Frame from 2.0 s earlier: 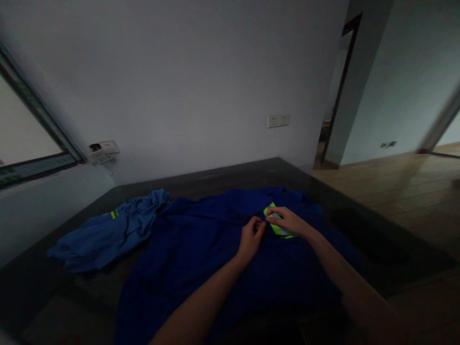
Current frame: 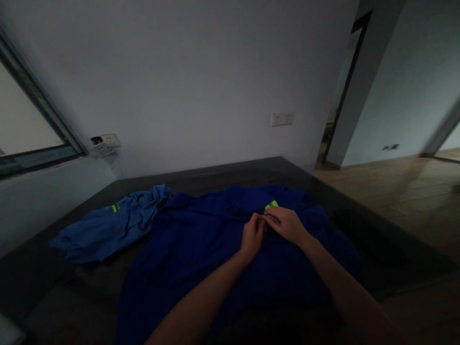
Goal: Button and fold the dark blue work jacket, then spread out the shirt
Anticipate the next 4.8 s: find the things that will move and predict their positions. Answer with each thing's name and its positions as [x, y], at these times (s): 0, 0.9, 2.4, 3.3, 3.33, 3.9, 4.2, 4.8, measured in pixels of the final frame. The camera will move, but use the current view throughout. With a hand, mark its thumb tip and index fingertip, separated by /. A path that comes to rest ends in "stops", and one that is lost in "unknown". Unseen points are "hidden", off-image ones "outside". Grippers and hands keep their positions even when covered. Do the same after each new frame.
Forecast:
left hand: [265, 220]/[266, 225] [236, 218]/[239, 210] [231, 227]/[235, 223] [233, 225]/[234, 226] [232, 225]/[234, 226] [230, 224]/[232, 227] [232, 225]/[232, 213] [232, 227]/[235, 219]
right hand: [265, 216]/[263, 218] [278, 200]/[278, 204] [238, 221]/[238, 222] [238, 218]/[238, 222] [238, 218]/[239, 222] [234, 223]/[235, 227] [238, 218]/[238, 217] [238, 218]/[237, 219]

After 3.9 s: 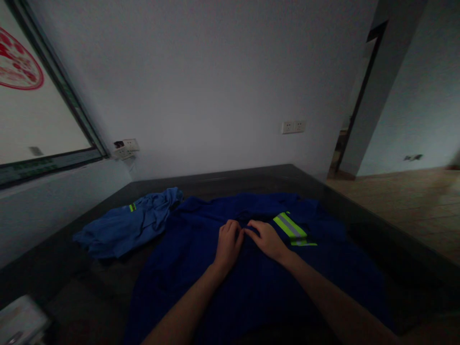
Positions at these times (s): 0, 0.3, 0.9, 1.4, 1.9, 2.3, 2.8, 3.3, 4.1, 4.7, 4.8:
left hand: [241, 231]/[243, 233] [243, 232]/[243, 219] [243, 233]/[246, 225] [242, 233]/[243, 230] [245, 233]/[244, 227] [244, 232]/[243, 227] [228, 223]/[232, 218] [235, 227]/[234, 220] [237, 228]/[236, 225] [245, 230]/[248, 226] [242, 227]/[245, 228]
right hand: [245, 229]/[246, 233] [249, 225]/[249, 224] [249, 225]/[248, 226] [247, 229]/[245, 230] [248, 227]/[245, 227] [248, 229]/[245, 230] [254, 216]/[255, 221] [272, 202]/[271, 207] [271, 202]/[271, 207] [243, 229]/[238, 221] [243, 228]/[243, 220]

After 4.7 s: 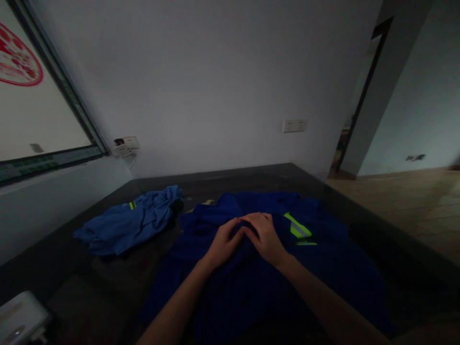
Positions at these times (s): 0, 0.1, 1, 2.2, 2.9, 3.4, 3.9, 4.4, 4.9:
dark blue work jacket: [259, 263] [259, 262] [260, 263] [260, 262] [260, 264] [260, 264] [261, 264] [263, 261] [268, 259]
left hand: [245, 229]/[248, 225] [243, 226]/[245, 227] [242, 227]/[243, 227] [241, 225]/[242, 229] [243, 229]/[244, 227] [245, 229]/[245, 223] [240, 227]/[241, 226] [230, 220]/[233, 222] [234, 226]/[236, 222]
right hand: [243, 228]/[238, 220] [243, 227]/[243, 219] [246, 228]/[245, 228] [246, 224]/[246, 228] [248, 225]/[245, 224] [249, 228]/[245, 227] [250, 229]/[245, 229] [266, 208]/[264, 209] [273, 201]/[271, 201]

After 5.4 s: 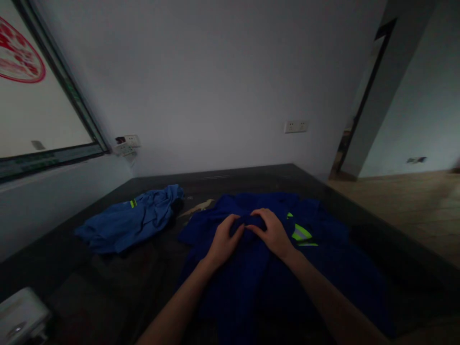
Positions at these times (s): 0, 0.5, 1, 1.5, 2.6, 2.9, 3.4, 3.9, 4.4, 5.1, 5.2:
left hand: [243, 226]/[244, 221] [238, 223]/[240, 219] [244, 227]/[244, 228] [242, 224]/[243, 228] [247, 231]/[249, 225] [243, 227]/[246, 225] [241, 229]/[243, 231] [235, 220]/[239, 223] [244, 231]/[245, 227] [248, 227]/[248, 227] [246, 225]/[246, 228]
right hand: [247, 224]/[249, 217] [246, 227]/[249, 229] [246, 229]/[246, 230] [250, 221]/[250, 227] [250, 226]/[249, 225] [249, 227]/[247, 227] [246, 231]/[243, 232] [249, 221]/[251, 226] [277, 200]/[275, 206] [273, 205]/[277, 217] [272, 206]/[278, 220]

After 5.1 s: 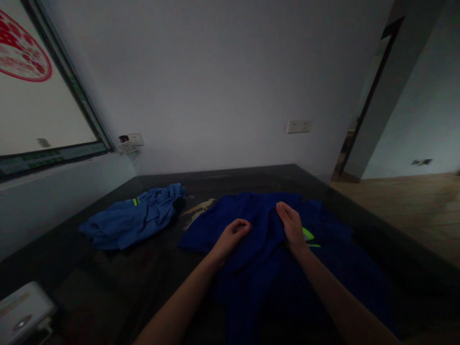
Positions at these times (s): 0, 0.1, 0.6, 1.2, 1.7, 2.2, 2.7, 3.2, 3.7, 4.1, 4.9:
left hand: [251, 227]/[251, 227] [249, 225]/[248, 228] [243, 219]/[240, 214] [240, 225]/[240, 220] [246, 229]/[243, 227] [242, 221]/[241, 221] [244, 224]/[245, 223] [244, 223]/[245, 226] [243, 226]/[243, 228] [244, 225]/[246, 221] [251, 229]/[248, 225]
right hand: [276, 205]/[280, 217] [275, 206]/[281, 220] [274, 206]/[274, 218] [250, 232]/[242, 222] [248, 230]/[249, 227] [249, 226]/[248, 225] [251, 224]/[249, 223] [251, 223]/[250, 223] [249, 226]/[248, 226] [253, 222]/[251, 221] [252, 224]/[249, 225]

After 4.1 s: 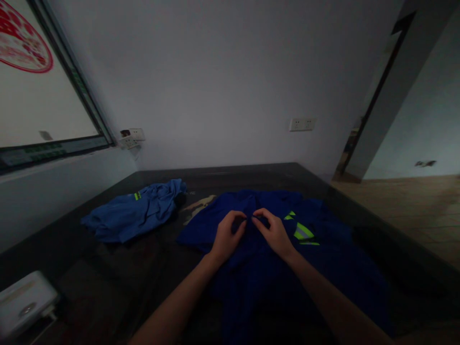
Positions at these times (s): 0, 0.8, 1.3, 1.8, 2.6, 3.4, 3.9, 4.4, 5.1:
dark blue work jacket: [269, 260] [269, 260] [269, 260] [269, 260] [272, 248] [250, 222] [233, 196] [242, 236] [232, 239]
left hand: [244, 222]/[246, 218] [251, 226]/[248, 222] [245, 223]/[246, 216] [249, 224]/[243, 227] [239, 231]/[232, 212] [191, 198]/[199, 196] unknown
right hand: [253, 218]/[251, 218] [252, 221]/[249, 222] [251, 221]/[247, 224] [254, 220]/[249, 220] [318, 255]/[312, 246] [296, 226]/[288, 216] [341, 180]/[341, 171] [296, 203]/[296, 192] [263, 204]/[260, 196]

